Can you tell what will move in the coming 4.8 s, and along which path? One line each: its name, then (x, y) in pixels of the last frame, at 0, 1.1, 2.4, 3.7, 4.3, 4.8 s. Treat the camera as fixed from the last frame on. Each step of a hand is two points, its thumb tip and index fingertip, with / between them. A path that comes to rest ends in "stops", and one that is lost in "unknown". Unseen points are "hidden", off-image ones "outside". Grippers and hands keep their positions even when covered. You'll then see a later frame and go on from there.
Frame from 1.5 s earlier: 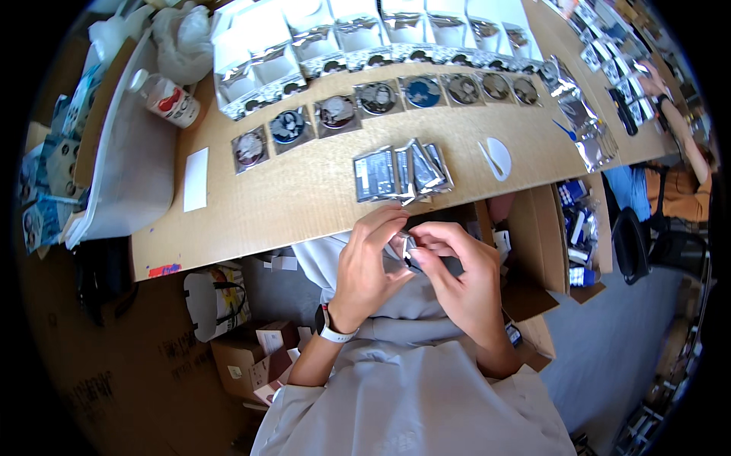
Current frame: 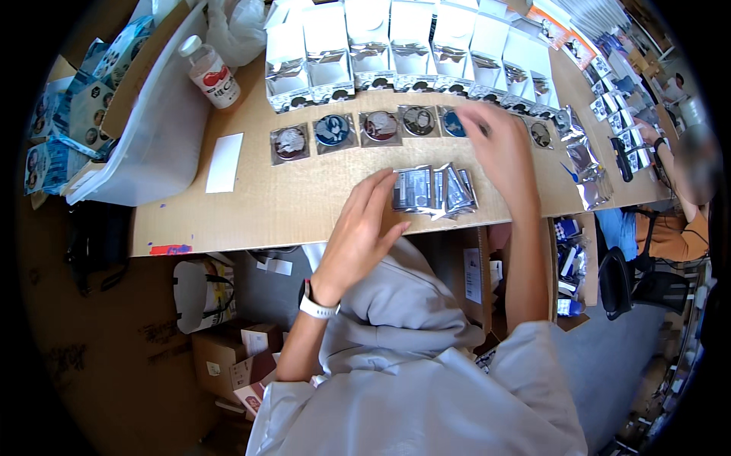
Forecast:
white plastic letter opener: hidden (478, 204) (484, 170) (517, 194) stops
silver foil badge packet: (412, 189) (402, 175) (456, 235) (436, 284) (436, 282) (431, 296)
left hand: (403, 226)/(397, 174) (414, 200)/(393, 156) (437, 256)/(453, 208) (406, 315)/(436, 265) (399, 308)/(431, 272) (383, 325)/(430, 284)
right hand: (463, 121)/(462, 110) (478, 215)/(485, 180) (487, 173)/(486, 180) (452, 294)/(459, 288) (460, 271)/(465, 273) (454, 287)/(464, 285)

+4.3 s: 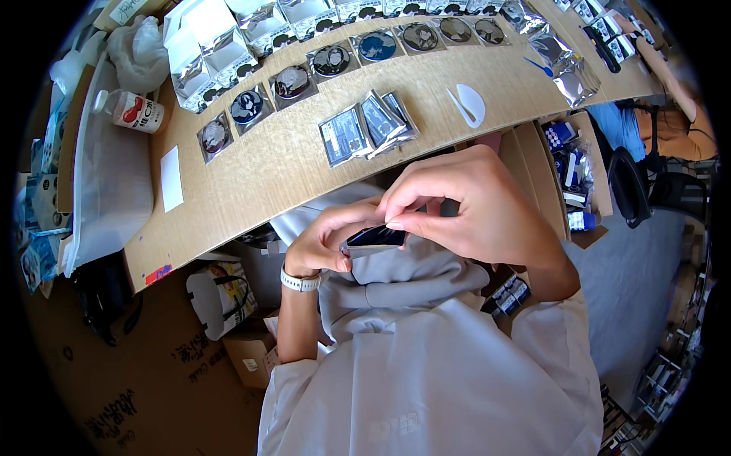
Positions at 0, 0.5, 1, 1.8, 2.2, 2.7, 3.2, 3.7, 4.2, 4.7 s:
white plastic letter opener: (468, 105) (468, 105) (468, 105) (468, 105) (468, 105) (468, 105) (470, 104) (471, 104) (388, 164) (388, 167)
silver foil badge packet: (373, 237) (371, 255) (369, 256) (229, 56) (228, 45) (232, 41) hidden hidden hidden hidden
left hand: (346, 273)/(391, 219) (340, 294)/(388, 235) (347, 293)/(391, 235) (267, 217)/(333, 159) (282, 230)/(338, 187) (298, 226)/(349, 186) (354, 172)/(338, 131) (358, 152)/(330, 99) (351, 158)/(324, 108) (350, 163)/(324, 114)
right hand: (399, 217)/(406, 219) (393, 239)/(405, 234) (394, 262)/(387, 241) (230, 49)/(224, 37) (226, 39)/(221, 36) (233, 38)/(228, 33) (373, 66)/(368, 54) (469, 110)/(472, 90) (394, 157)/(386, 133) (395, 159)/(387, 134)

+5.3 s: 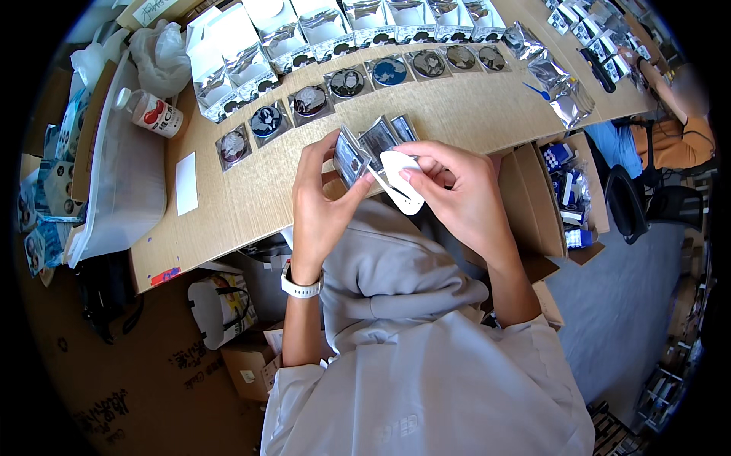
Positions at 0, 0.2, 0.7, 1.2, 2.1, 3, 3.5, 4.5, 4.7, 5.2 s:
white plastic letter opener: (401, 180) (404, 177) (397, 149) (400, 145) (475, 124) stops
silver foil badge packet: (352, 160) (355, 162) (371, 164) (380, 169) (366, 196) (365, 216) (375, 212) (384, 210) (383, 210) (379, 220)
left hand: (364, 178)/(340, 132) (371, 181)/(347, 133) (385, 189)/(354, 152) (382, 197)/(367, 159) (375, 203)/(382, 180) (379, 227)/(383, 198) (384, 224)/(389, 197) (390, 226)/(396, 205) (388, 230)/(395, 211) (387, 238)/(389, 211)
right hand: (406, 174)/(400, 153) (410, 171)/(400, 148) (397, 138)/(394, 126) (403, 136)/(397, 123) (418, 156)/(408, 141) (402, 214)/(395, 210) (402, 214)/(404, 208) (410, 190)/(416, 190) (410, 189)/(415, 190) (409, 204)/(420, 202)

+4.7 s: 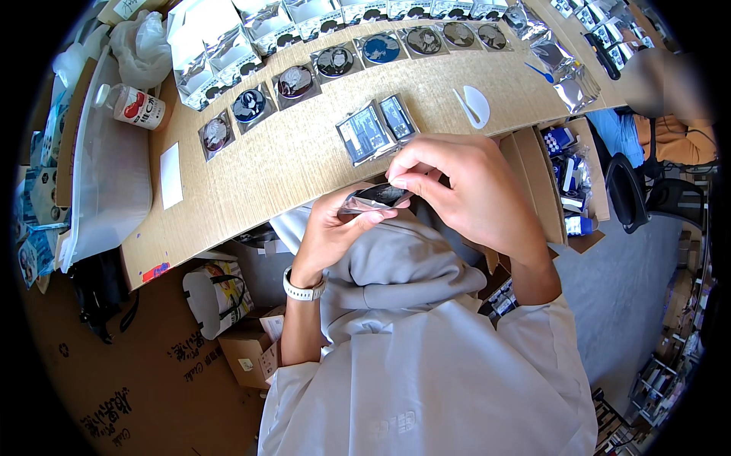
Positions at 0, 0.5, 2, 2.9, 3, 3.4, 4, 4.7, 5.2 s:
white plastic letter opener: (474, 106) (474, 106) (474, 106) (474, 106) (474, 106) (474, 106) (454, 120) (416, 129) (414, 116)
silver foil badge packet: (375, 198) (370, 209) (405, 200) outside outside hidden hidden hidden hidden
silver foil badge packet: (363, 133) (363, 133) (363, 133) (363, 133) (369, 133) (369, 130) (351, 117) (351, 121) (377, 127)
left hand: (381, 219)/(388, 198) (380, 227)/(382, 198) (386, 212)/(416, 191) (378, 171)/(349, 114) (379, 173)/(353, 111) (377, 170)/(357, 111) (376, 147)/(338, 99) (378, 148)/(336, 101) (406, 160)/(365, 105)
right hand: (403, 177)/(409, 177) (402, 194)/(414, 192) (406, 209)/(406, 183) outside outside (481, 72)/(481, 61) (457, 125)/(454, 108) (418, 134)/(412, 106) (414, 114)/(411, 93)

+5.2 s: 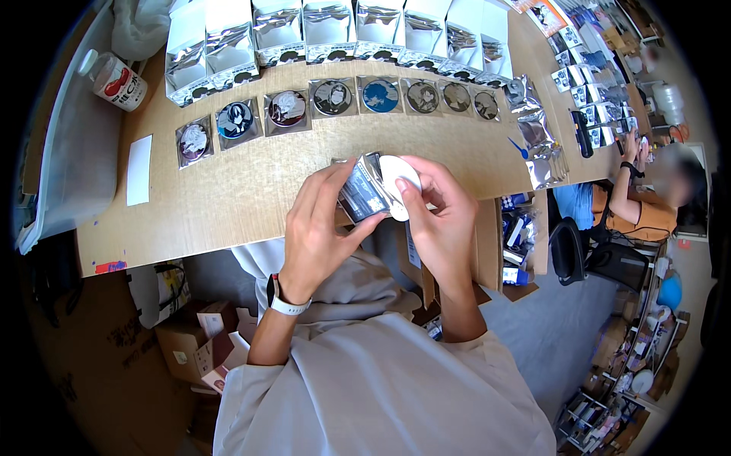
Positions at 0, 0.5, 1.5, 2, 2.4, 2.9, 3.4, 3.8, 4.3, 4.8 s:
white plastic letter opener: (399, 185) (403, 174) (461, 170) stops
silver foil badge packet: (363, 190) (376, 189) (358, 218) (356, 218) (363, 229) (366, 233) (367, 231) (378, 228) (368, 226) (372, 243)
left hand: (377, 216)/(356, 162) (379, 213)/(359, 160) (366, 231)/(375, 186) (365, 230)/(371, 209) (372, 238)/(379, 211) (371, 240)/(382, 214) (372, 242)/(375, 216) (373, 241)/(377, 219) (372, 244)/(377, 210) (352, 253)/(379, 219)
right hand: (398, 181)/(401, 160) (404, 171)/(407, 150) (466, 162)/(469, 152) (395, 233)/(382, 218) (395, 234)/(388, 224) (393, 239)/(394, 230) (392, 232)/(397, 227) (405, 218)/(408, 213) (396, 234)/(412, 229) (387, 257)/(392, 241)

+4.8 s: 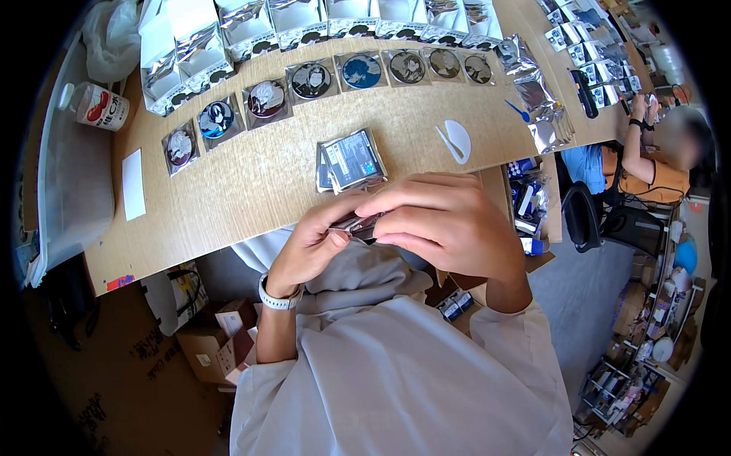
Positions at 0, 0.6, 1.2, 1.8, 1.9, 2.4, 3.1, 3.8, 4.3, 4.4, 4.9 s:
white plastic letter opener: (455, 141) (455, 141) (455, 141) (455, 141) (455, 141) (455, 141) (422, 163) (420, 176) (419, 181) stops
silver foil badge packet: (359, 226) (367, 222) outside (394, 0) outside hidden hidden hidden hidden hidden hidden
silver foil badge packet: (352, 160) (352, 160) (352, 160) (352, 160) (352, 160) (360, 156) (333, 166) (339, 182) (338, 187) (338, 190) (338, 194)
left hand: (343, 238)/(373, 199) (329, 227)/(369, 195) (316, 189)/(333, 170) (331, 188)/(340, 167) (337, 186)/(340, 160) (366, 190)/(350, 127) (328, 164)/(343, 151) (330, 182)/(344, 167) (330, 186)/(344, 173) (331, 188)/(345, 173) (326, 191)/(347, 177)
right hand: (380, 239)/(383, 222) (373, 240)/(358, 209) outside (401, 4)/outside (402, 2)/outside (443, 121)/(443, 101) (427, 156)/(426, 134) (420, 169)/(414, 144) (420, 173)/(412, 149) stops

